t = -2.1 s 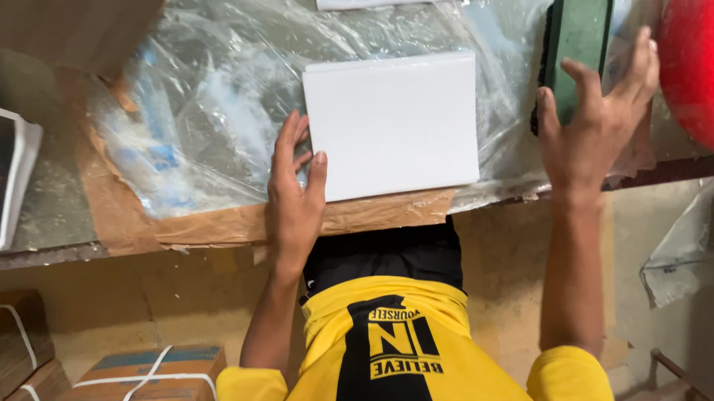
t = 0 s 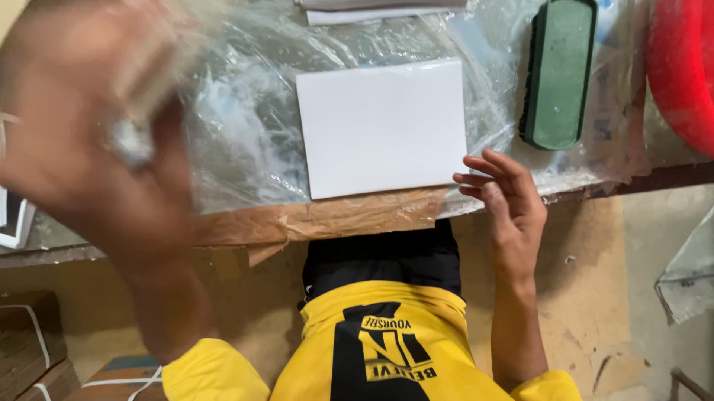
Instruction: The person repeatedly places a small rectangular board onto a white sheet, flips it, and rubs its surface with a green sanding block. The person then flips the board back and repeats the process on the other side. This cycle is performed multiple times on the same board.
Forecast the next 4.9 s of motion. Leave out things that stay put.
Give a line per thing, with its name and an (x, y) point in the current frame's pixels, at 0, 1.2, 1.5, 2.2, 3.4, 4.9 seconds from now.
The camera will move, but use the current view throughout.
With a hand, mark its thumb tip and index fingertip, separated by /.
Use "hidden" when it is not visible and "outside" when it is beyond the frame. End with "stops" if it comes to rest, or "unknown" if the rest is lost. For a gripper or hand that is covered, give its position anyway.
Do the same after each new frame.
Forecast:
tan board with small stains: hidden (383, 125) (385, 133) (389, 139) (398, 134) outside
white sheet: (382, 129) (382, 129) (382, 129) (389, 136) (400, 129) (363, 7)
right hand: (489, 188)/(484, 156) (450, 155)/(450, 137) (447, 157)/(447, 134) (399, 169)/(401, 135) (399, 162)/(408, 130) (422, 177)/(448, 134)

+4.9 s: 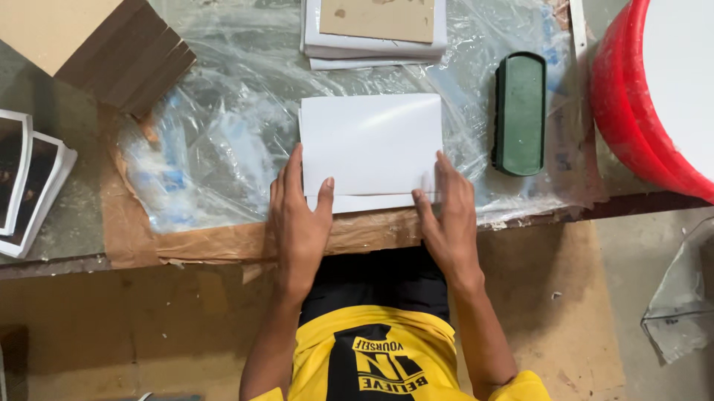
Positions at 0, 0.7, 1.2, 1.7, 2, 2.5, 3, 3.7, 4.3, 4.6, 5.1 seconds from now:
green block brush: (520, 114) (520, 114) (520, 114) (520, 114) (520, 114) (520, 114) (520, 114) (539, 100) stops
white sheet: (371, 145) (390, 132) (392, 130) (394, 135) (394, 143) (392, 149) (384, 147) stops
left hand: (331, 182)/(299, 146) (347, 194)/(331, 163) (344, 187)/(317, 151) (342, 185)/(316, 149) (340, 193)/(314, 153) (331, 205)/(304, 165) (318, 200)/(299, 164) (335, 182)/(325, 119) stops
right hand: (421, 189)/(444, 152) (436, 199)/(453, 163) (435, 179)/(432, 167) (430, 208)/(406, 192) (439, 200)/(421, 195) (453, 200)/(441, 215) (471, 212)/(459, 219) (503, 129)/(549, 99) (512, 122)/(553, 99) (512, 120)/(553, 98) (512, 116)/(553, 88)

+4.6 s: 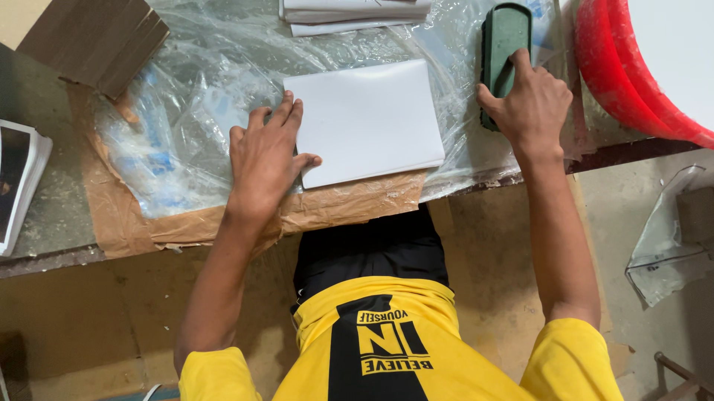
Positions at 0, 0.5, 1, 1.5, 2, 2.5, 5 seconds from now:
green block brush: (507, 65) (506, 64) (385, 101) (418, 76) (397, 63) (534, 84) (534, 84)
left hand: (319, 167)/(296, 101) (318, 168)/(297, 102) (311, 166)/(295, 104) (478, 162)/(446, 117) (383, 186)/(364, 149) unknown
right hand: (482, 89)/(519, 64) (482, 85)/(518, 53) (370, 143)/(384, 86) (393, 111)/(427, 42) (386, 107)/(399, 53) (452, 125)/(458, 112) (374, 158)/(367, 131)

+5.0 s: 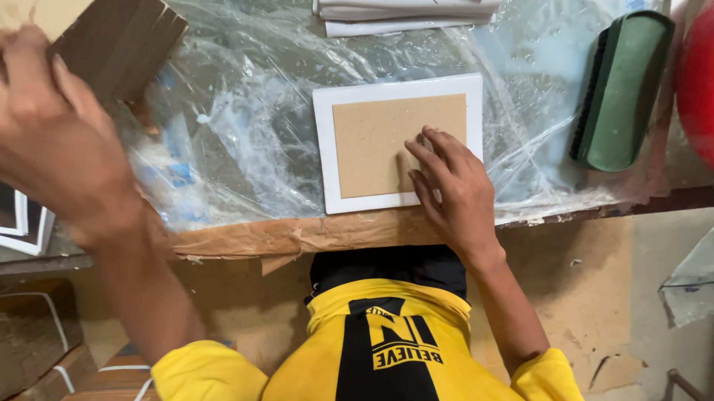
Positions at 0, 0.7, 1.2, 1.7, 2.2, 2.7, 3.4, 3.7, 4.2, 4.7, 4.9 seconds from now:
green block brush: (623, 91) (623, 91) (623, 91) (623, 91) (623, 91) (623, 91) (623, 91) (623, 91) (633, 87) (641, 114) (641, 114)
plain tan board: (400, 146) (403, 145) (404, 143) (405, 144) (417, 60) outside hidden hidden hidden hidden hidden
white sheet: (398, 144) (398, 144) (406, 145) (410, 146) (423, 67) outside outside hidden hidden hidden hidden
white sheet: hidden hidden hidden hidden (447, 217) (447, 217) (414, 157) (410, 149) (406, 137) (399, 131) (402, 125)
left hand: (37, 81)/(20, 51) (337, 132)/(319, 97) (343, 125)/(317, 98) (330, 106)/(320, 103) (367, 100)/(329, 16) outside (337, 138)/(310, 99) (337, 145)/(307, 100) (346, 185)/(338, 111) (333, 159)/(304, 113) (332, 155)/(308, 108)
right hand: (416, 173)/(412, 143) (415, 172)/(414, 147) (415, 172)/(415, 147) (417, 171)/(418, 145) (501, 179)/(508, 154) (593, 190)/(626, 159) (493, 169)/(532, 125) (498, 162)/(530, 118) (591, 110)/(659, 97) (489, 161)/(506, 124) (493, 164)/(514, 124)

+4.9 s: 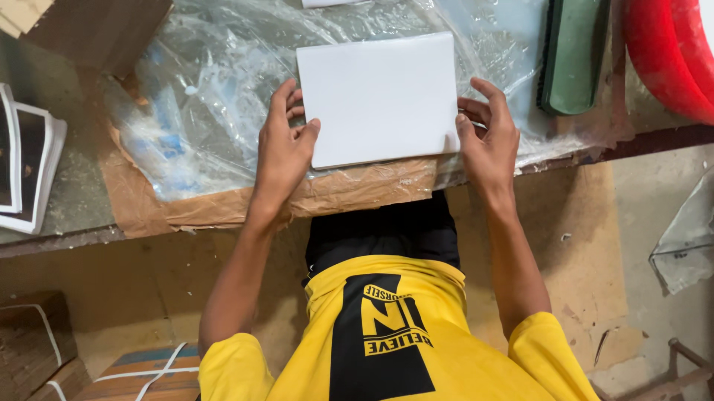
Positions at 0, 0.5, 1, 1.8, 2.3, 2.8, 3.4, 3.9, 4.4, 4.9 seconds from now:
green block brush: (573, 49) (573, 49) (571, 46) (530, 73) (533, 70) (490, 45) (353, 61) (483, 65) (249, 111) (581, 30)
left hand: (315, 124)/(291, 84) (326, 131)/(304, 85) (328, 141)/(320, 77) (331, 137)/(323, 76) (332, 133)/(324, 73) (335, 135)/(326, 75) (325, 140)/(314, 75) (452, 142)/(418, 123) (488, 183)/(481, 137) outside
right hand: (461, 120)/(474, 81) (482, 119)/(492, 83) (537, 64)/(596, 52) (531, 66)/(571, 50) (531, 52)/(567, 48) (477, 65)/(506, 20) (357, 116)/(385, 56) (473, 70)/(513, 22) (257, 162)/(272, 89) (556, 26)/outside

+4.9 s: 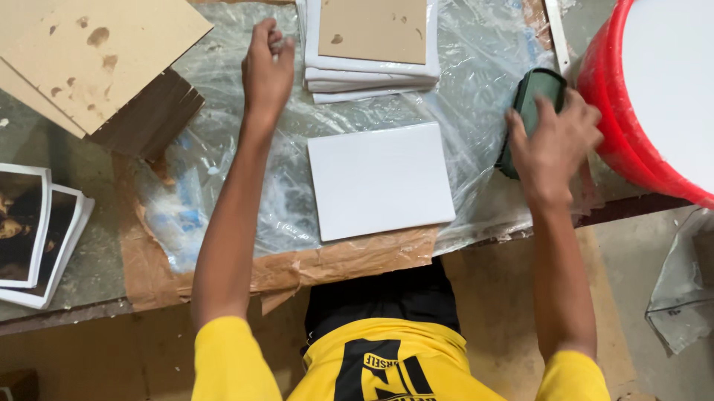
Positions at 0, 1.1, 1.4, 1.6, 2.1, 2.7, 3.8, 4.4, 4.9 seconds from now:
tan board with dark blotches: (103, 47) (103, 47) (111, 51) (74, 59) (376, 179) (368, 183) (375, 189) (363, 62) (380, 58)
white sheet: (380, 182) (380, 182) (380, 182) (380, 182) (380, 182) (380, 182) (376, 188) (369, 71) (377, 68)
left hand: (297, 46)/(280, 27) (311, 91)/(292, 61) (144, 106)/(86, 55) (104, 105)/(86, 72) (336, 224)/(351, 194) (334, 231)/(347, 203) (320, 177)/(313, 168) (316, 64)/(306, 54) (327, 168)/(317, 112)
right hand: (510, 118)/(538, 93) (435, 60)/(446, 24) (449, 143)/(452, 109) (440, 192)/(435, 168) (430, 205)/(433, 182) (422, 203)/(424, 180) (386, 214)/(390, 185) (508, 236)/(506, 216) (505, 143)/(543, 121)

